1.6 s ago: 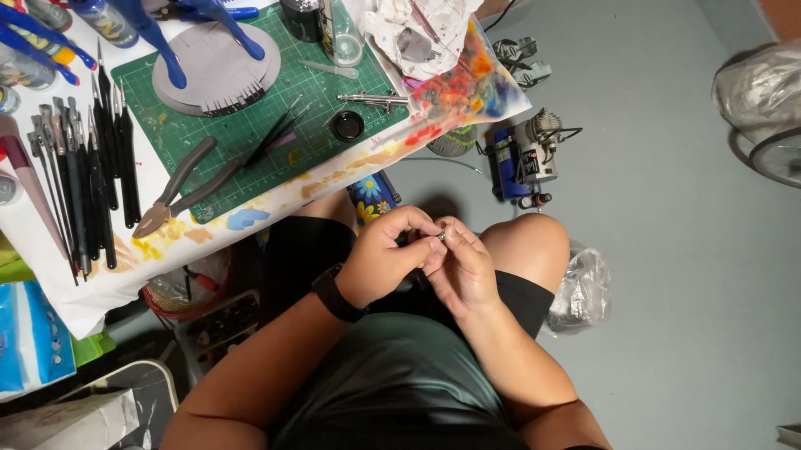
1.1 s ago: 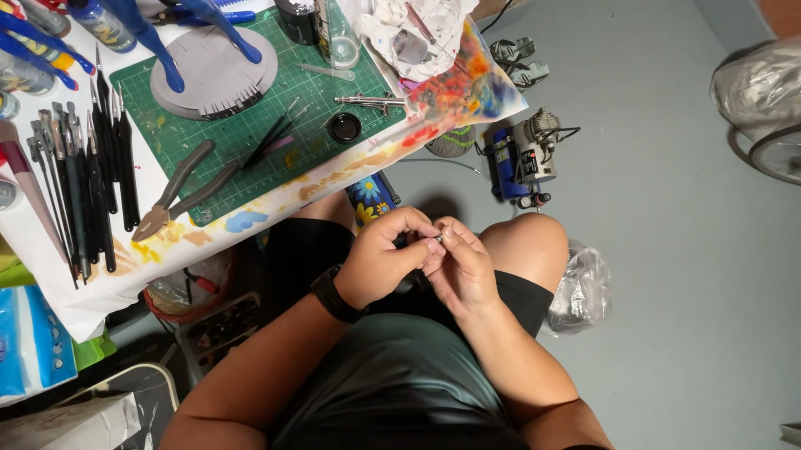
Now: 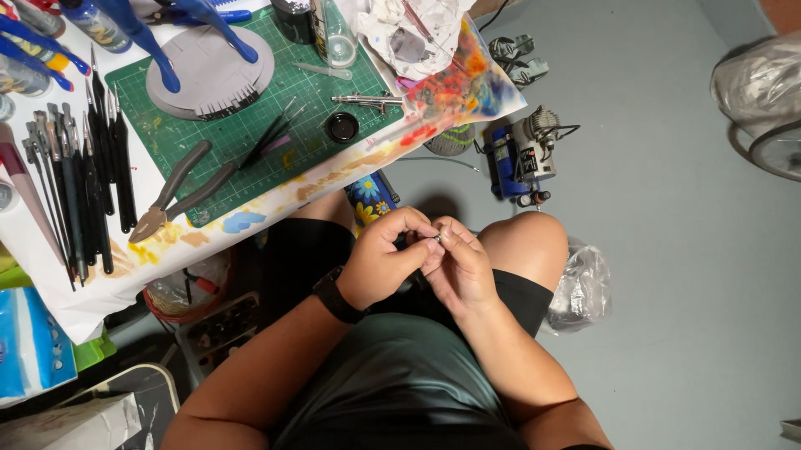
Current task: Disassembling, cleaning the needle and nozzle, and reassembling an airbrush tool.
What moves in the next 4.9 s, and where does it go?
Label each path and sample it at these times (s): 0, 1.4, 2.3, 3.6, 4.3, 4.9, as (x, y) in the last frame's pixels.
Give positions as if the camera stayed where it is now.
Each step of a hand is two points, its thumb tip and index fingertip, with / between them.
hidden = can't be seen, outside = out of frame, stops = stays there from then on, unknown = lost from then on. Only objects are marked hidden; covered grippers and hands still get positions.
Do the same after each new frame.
small metal airbrush valve piece: (438, 238) (355, 202) hidden (404, 86) (482, 134) (511, 160)
left hand: (431, 246)/(437, 237) (314, 213)/(318, 200) (329, 167)/(285, 94) (322, 151)/(296, 104) outside outside
right hand: (446, 226)/(437, 232) (384, 203)/(379, 201) (304, 142)/(317, 134) (411, 90)/(407, 80) (486, 138)/(480, 133) (513, 164)/(504, 166)

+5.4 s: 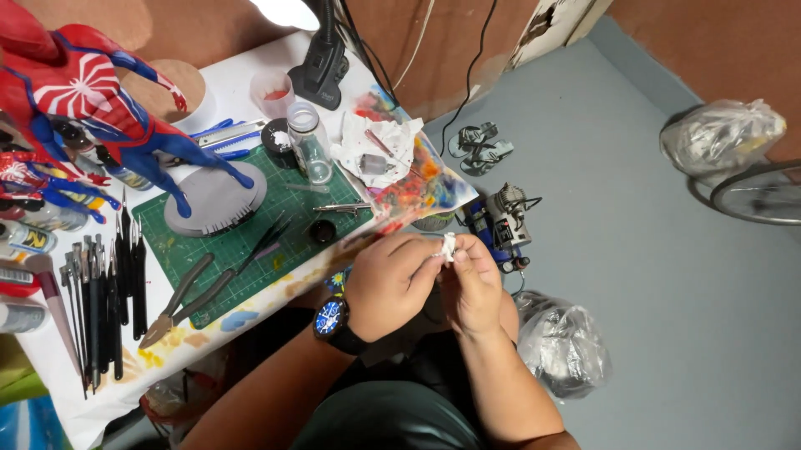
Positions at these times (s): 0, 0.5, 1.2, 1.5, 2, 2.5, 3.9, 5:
small metal airbrush valve piece: (452, 254) (439, 265) (447, 274) (449, 277) (453, 285) (451, 287) (455, 296) (463, 296)
small white tissue wad: (448, 246) (427, 263) (436, 275) (429, 274) (438, 283) (436, 283) (421, 280) (430, 303)
left hand: (444, 252)/(444, 248) (424, 261)/(424, 258) (437, 266)/(436, 273) (430, 267)/(428, 271) (438, 283)/(436, 278) (433, 288)/(434, 277) (422, 279)/(433, 284) (442, 314)/(443, 309)
right hand: (460, 251)/(452, 248) (435, 267)/(437, 258) (447, 278)/(444, 267) (458, 276)/(445, 280) (453, 281)/(447, 282) (449, 288)/(444, 289) (460, 292)/(451, 299) (459, 298)/(455, 300)

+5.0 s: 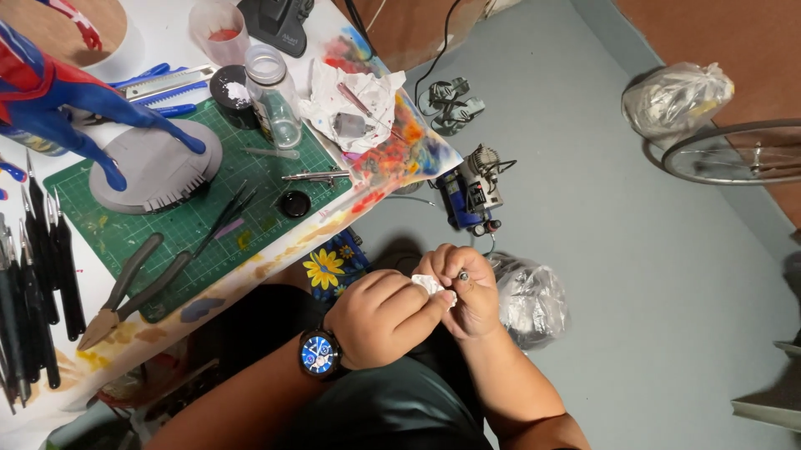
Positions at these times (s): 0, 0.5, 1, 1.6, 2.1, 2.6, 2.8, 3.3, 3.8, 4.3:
silver airbrush body: (315, 175) (315, 175) (315, 175) (315, 175) (315, 175) (340, 181) (350, 184) (373, 190) (407, 262) (395, 263)
small metal airbrush valve piece: (462, 275) (458, 261) (449, 224) (434, 258) (405, 268) (418, 267) (428, 263) (440, 269) (428, 264) (419, 276)
left hand: (444, 298)/(445, 293) (445, 276)/(442, 289) (376, 89)/(376, 101) (329, 150)/(334, 154) (314, 176)/(312, 193) (315, 175)/(322, 180) (324, 172)/(325, 177) (356, 205)/(362, 191) (395, 246)/(421, 270) (382, 249)/(410, 252)
right hand: (458, 277)/(452, 279) (463, 260)/(454, 264) (450, 228)/(444, 226) (441, 247)/(435, 263) (410, 270)/(410, 264) (421, 273)/(420, 263) (431, 268)/(430, 260) (441, 273)/(440, 260) (432, 269)/(433, 259) (415, 283)/(423, 269)

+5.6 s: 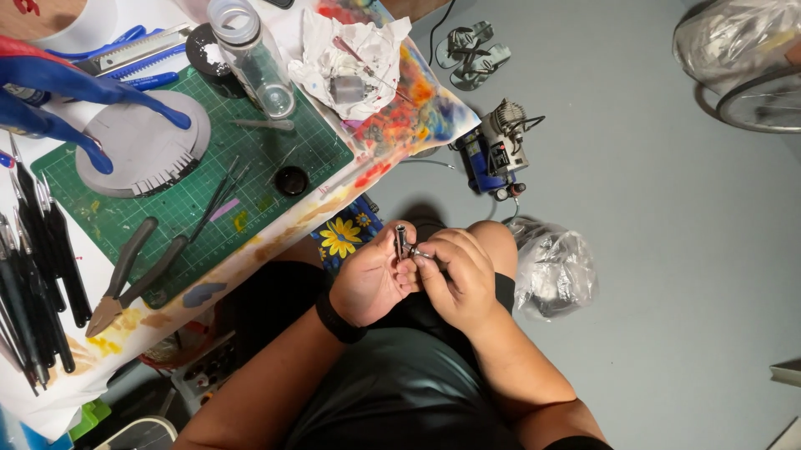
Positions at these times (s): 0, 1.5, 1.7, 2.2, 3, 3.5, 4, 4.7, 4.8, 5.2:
silver airbrush body: (402, 244) (405, 240) (409, 244) (415, 250) (414, 248) (412, 246) (413, 247) (417, 238) stops
left hand: (392, 228)/(410, 234) (391, 230)/(411, 235) (394, 232)/(414, 236) (402, 238)/(422, 244) (401, 237)/(419, 244) (397, 236)/(415, 240) (403, 234)/(421, 241) (407, 230)/(422, 233) (402, 224)/(419, 234) (407, 224)/(426, 234)
right hand: (418, 253)/(420, 244) (418, 262)/(420, 248) (418, 255)/(417, 248) (425, 257)/(423, 264) (417, 259)/(421, 254) (416, 262)/(422, 249) (421, 253)/(419, 261) (432, 243)/(431, 260) (422, 251)/(423, 251) (424, 248)/(425, 265)

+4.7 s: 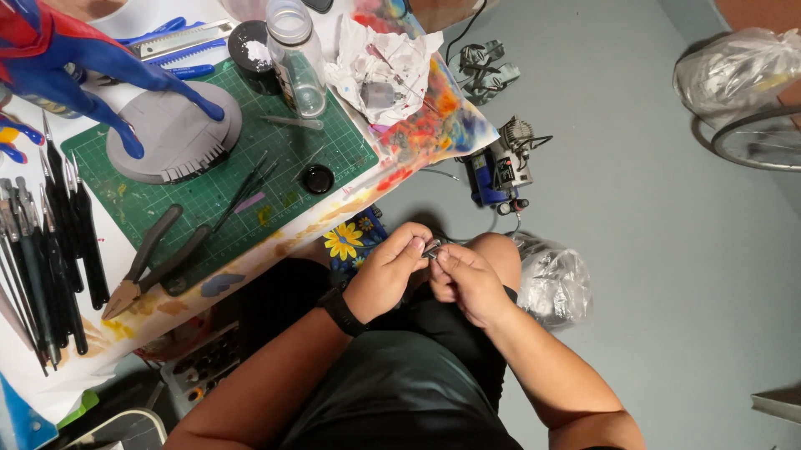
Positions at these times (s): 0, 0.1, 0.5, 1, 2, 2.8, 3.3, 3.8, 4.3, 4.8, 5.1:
silver airbrush body: (431, 246) (429, 245) (434, 245) (436, 250) (423, 272) (419, 268) (425, 270) stops
left hand: (422, 237)/(436, 242) (418, 232)/(434, 243) (423, 232)/(441, 243) (427, 238)/(444, 248) (422, 257)/(434, 255) (418, 275)/(418, 264) (426, 273)/(426, 268) stops
right hand: (444, 253)/(441, 270) (434, 259)/(434, 260) (437, 257)/(437, 273) (446, 255)/(440, 273) (443, 265)/(434, 279) (426, 270)/(420, 259) (434, 272)/(430, 266) stops

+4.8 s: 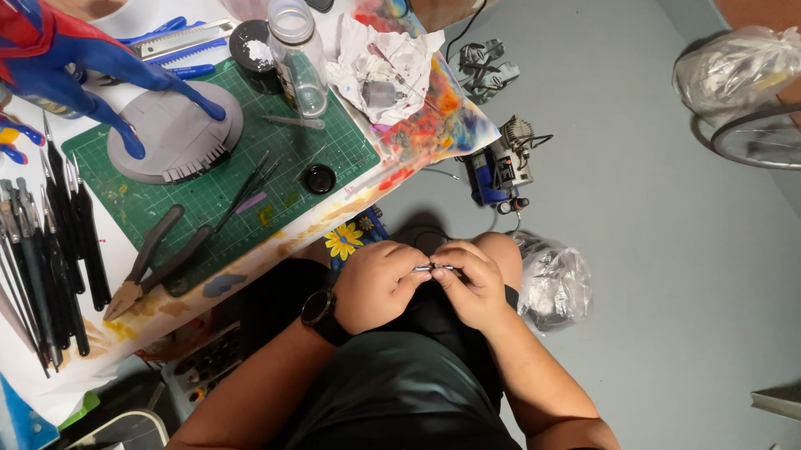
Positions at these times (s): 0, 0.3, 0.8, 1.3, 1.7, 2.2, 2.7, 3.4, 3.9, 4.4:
silver airbrush body: (429, 267) (429, 268) (430, 268) (431, 269) (430, 270) (434, 273) (426, 276) (424, 269) (412, 252) (406, 252)
left hand: (429, 270)/(426, 265) (428, 270)/(427, 267) (429, 271)/(425, 268) (429, 273)/(426, 270) (429, 274)/(426, 271) (436, 268)/(428, 270) (429, 283)/(434, 268) (438, 280)/(437, 269) (418, 253)/(436, 253) (421, 250)/(418, 254)
right hand: (432, 269)/(430, 263) (434, 271)/(431, 263) (433, 271)/(430, 263) (438, 272)/(434, 263) (434, 271)/(430, 260) (438, 279)/(437, 266) (439, 287)/(437, 273) (429, 286)/(429, 272) (420, 274)/(422, 259) (426, 274)/(427, 260)

